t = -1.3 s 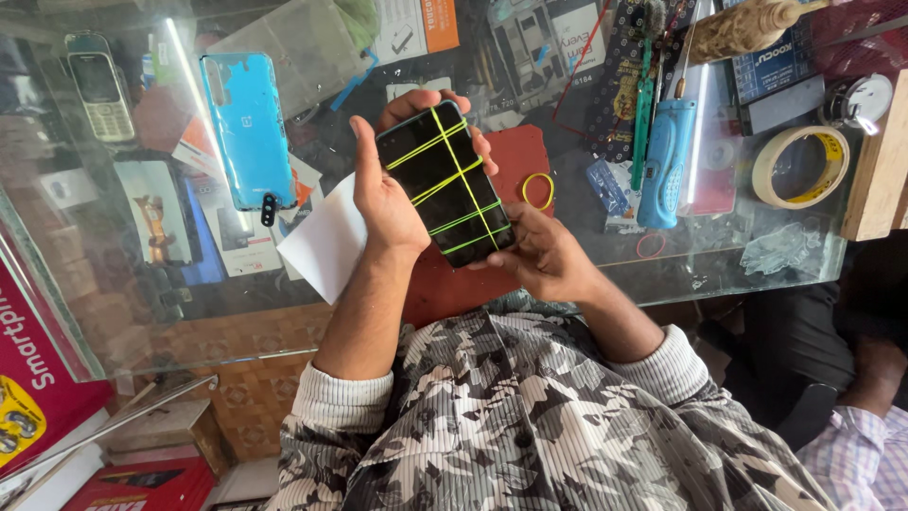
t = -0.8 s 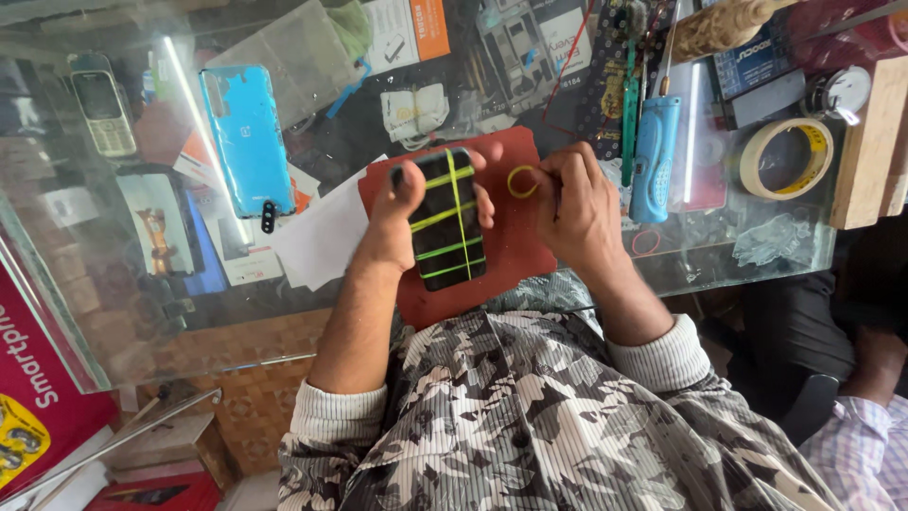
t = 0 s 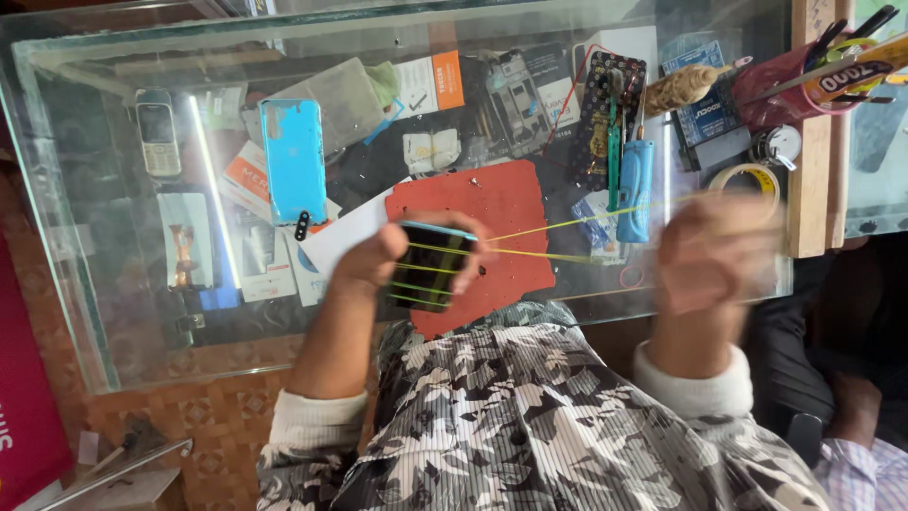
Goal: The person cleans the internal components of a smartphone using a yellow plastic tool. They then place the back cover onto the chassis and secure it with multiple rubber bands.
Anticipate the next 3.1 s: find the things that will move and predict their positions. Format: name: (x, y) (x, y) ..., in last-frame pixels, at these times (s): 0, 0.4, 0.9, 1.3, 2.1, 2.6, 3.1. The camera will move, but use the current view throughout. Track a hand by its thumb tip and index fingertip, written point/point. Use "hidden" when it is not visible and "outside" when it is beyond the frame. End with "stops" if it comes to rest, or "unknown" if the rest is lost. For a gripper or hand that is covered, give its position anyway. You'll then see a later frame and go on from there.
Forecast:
black smartphone wrapped in rubber bands: (430, 265) (476, 265) (470, 195) (469, 228) (468, 208) (456, 213) (462, 206)
yellow rubber band: (570, 236) (504, 256) (562, 219) (551, 228) hidden hidden hidden
left hand: (376, 231)/(480, 238) (486, 211)/(503, 235) (392, 196)/(414, 141) (485, 220)/(467, 199) (439, 173)/(434, 157) (359, 178)/(418, 149) (364, 153)/(435, 135)
right hand: (630, 262)/(614, 234) (506, 264)/(501, 247) (543, 221)/(544, 220) (518, 298)/(537, 176) (539, 226)/(535, 207) (520, 248)/(506, 207) (512, 258)/(502, 212)

